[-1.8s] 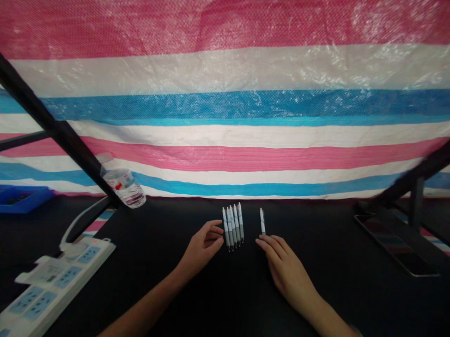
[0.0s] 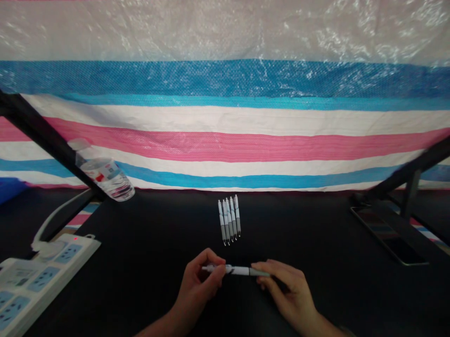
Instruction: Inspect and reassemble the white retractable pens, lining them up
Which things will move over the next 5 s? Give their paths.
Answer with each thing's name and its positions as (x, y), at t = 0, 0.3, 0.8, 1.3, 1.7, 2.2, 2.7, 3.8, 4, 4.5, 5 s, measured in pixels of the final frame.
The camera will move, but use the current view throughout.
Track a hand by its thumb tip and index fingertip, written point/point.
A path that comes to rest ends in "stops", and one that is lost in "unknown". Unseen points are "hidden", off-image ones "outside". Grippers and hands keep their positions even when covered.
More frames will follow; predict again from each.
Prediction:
white retractable pen with grey grip: (237, 271) (235, 266) (233, 262) (232, 261) (230, 259) (222, 249) (230, 254) (234, 263) (232, 260) (232, 259) (220, 254)
left hand: (226, 264)/(221, 269) (221, 259)/(219, 263) (220, 258)/(219, 261) (218, 257)/(217, 260) (216, 254)/(216, 258) (206, 245)/(204, 250) (213, 250)/(212, 254) (221, 257)/(218, 260) (219, 255)/(218, 258) (225, 259)/(220, 250) (223, 248)/(212, 218)
right hand: (258, 277)/(250, 271) (263, 261)/(260, 282) (262, 257)/(259, 276) (260, 261)/(260, 266) (258, 264)/(258, 263) (274, 251)/(270, 250) (264, 260)/(261, 257) (259, 265)/(257, 278) (258, 268)/(253, 267) (253, 279)/(253, 288) (246, 283)/(239, 276)

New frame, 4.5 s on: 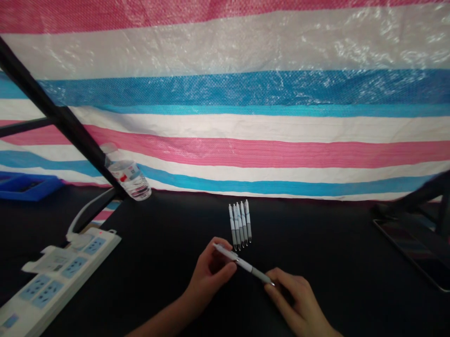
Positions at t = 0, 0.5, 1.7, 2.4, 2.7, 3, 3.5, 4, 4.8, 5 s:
white retractable pen with grey grip: (233, 227) (233, 227) (233, 227) (233, 227) (233, 227) (233, 227) (233, 227) (243, 224) (246, 222) (247, 224)
white retractable pen with grey grip: (243, 264) (232, 258) (232, 264) (228, 239) (230, 226) (230, 228) (231, 227) (239, 224) (242, 222) (244, 224)
white retractable pen with grey grip: (237, 226) (237, 226) (237, 226) (237, 226) (237, 226) (237, 226) (237, 226) (247, 224) (249, 222) (251, 224)
white retractable pen with grey grip: (240, 225) (240, 225) (240, 225) (240, 225) (240, 225) (240, 225) (240, 225) (251, 223) (253, 221) (254, 223)
white retractable pen with grey grip: (245, 223) (245, 223) (245, 223) (245, 223) (245, 223) (245, 223) (245, 223) (255, 221) (257, 221) (259, 223)
white retractable pen with grey grip: (248, 221) (248, 221) (248, 221) (248, 221) (248, 221) (248, 221) (248, 221) (259, 221) (262, 221) (263, 223)
left hand: (236, 264)/(231, 254) (235, 252)/(223, 221) (235, 251)/(226, 229) (232, 229)/(224, 206) (227, 225)/(227, 205) (225, 231)/(230, 214) (226, 234)/(233, 218) (233, 232)/(240, 217) (243, 249)/(254, 232) (243, 249)/(257, 235)
right hand: (264, 287)/(264, 297) (258, 291)/(250, 283) (261, 285)/(253, 282) (266, 273)/(257, 275) (270, 265)/(262, 265) (270, 257)/(263, 253) (267, 239)/(260, 234) (268, 244)/(256, 226) (263, 251)/(253, 229) (263, 250)/(252, 232)

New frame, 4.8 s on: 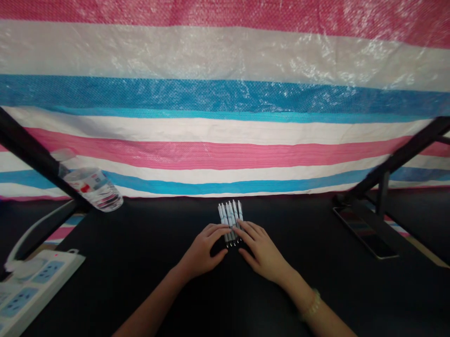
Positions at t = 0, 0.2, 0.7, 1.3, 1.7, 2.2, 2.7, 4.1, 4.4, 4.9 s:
white retractable pen with grey grip: (226, 224) (227, 225) (231, 232) (231, 232) (231, 232) (231, 233) (235, 232) stops
white retractable pen with grey grip: (222, 224) (224, 225) (227, 232) (228, 232) (225, 233) (227, 234) (232, 233) (225, 240) (230, 246) (227, 253)
white retractable pen with grey grip: (229, 223) (231, 224) (235, 231) (236, 231) (235, 231) (235, 232) (240, 231) stops
white retractable pen with grey grip: (233, 222) (234, 223) (239, 230) (239, 230) (239, 231) (239, 232) (243, 231) stops
white retractable pen with grey grip: (237, 221) (238, 222) (243, 230) (243, 230) (244, 230) (243, 231) (247, 230) stops
white retractable pen with grey grip: (241, 221) (243, 223) (247, 230) (247, 230) (248, 231) (247, 231) (251, 231) stops
left hand: (224, 250)/(234, 232) (224, 250)/(237, 235) (230, 258)/(240, 241) (230, 259)/(241, 242) (219, 238)/(227, 228) (220, 242)/(226, 241) (222, 245)/(233, 241) (223, 247)/(229, 248) (226, 254)/(235, 256) (225, 232)/(228, 229)
right hand: (243, 250)/(233, 229) (243, 249)/(232, 232) (243, 261)/(238, 245) (240, 261)/(238, 244) (248, 240)/(244, 231) (252, 234)/(248, 230) (255, 230)/(250, 226) (241, 255)/(228, 275) (238, 262)/(227, 276) (233, 269)/(220, 282)

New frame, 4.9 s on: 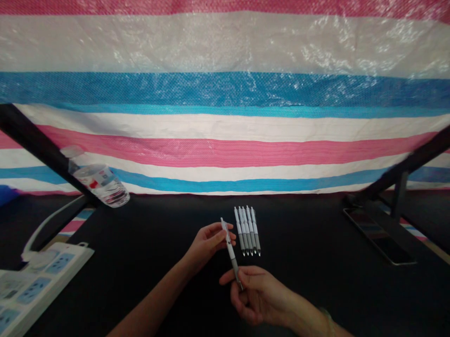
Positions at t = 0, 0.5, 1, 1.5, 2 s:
right hand: (237, 269)/(223, 281) (235, 274)/(232, 288) (236, 267)/(229, 282) stops

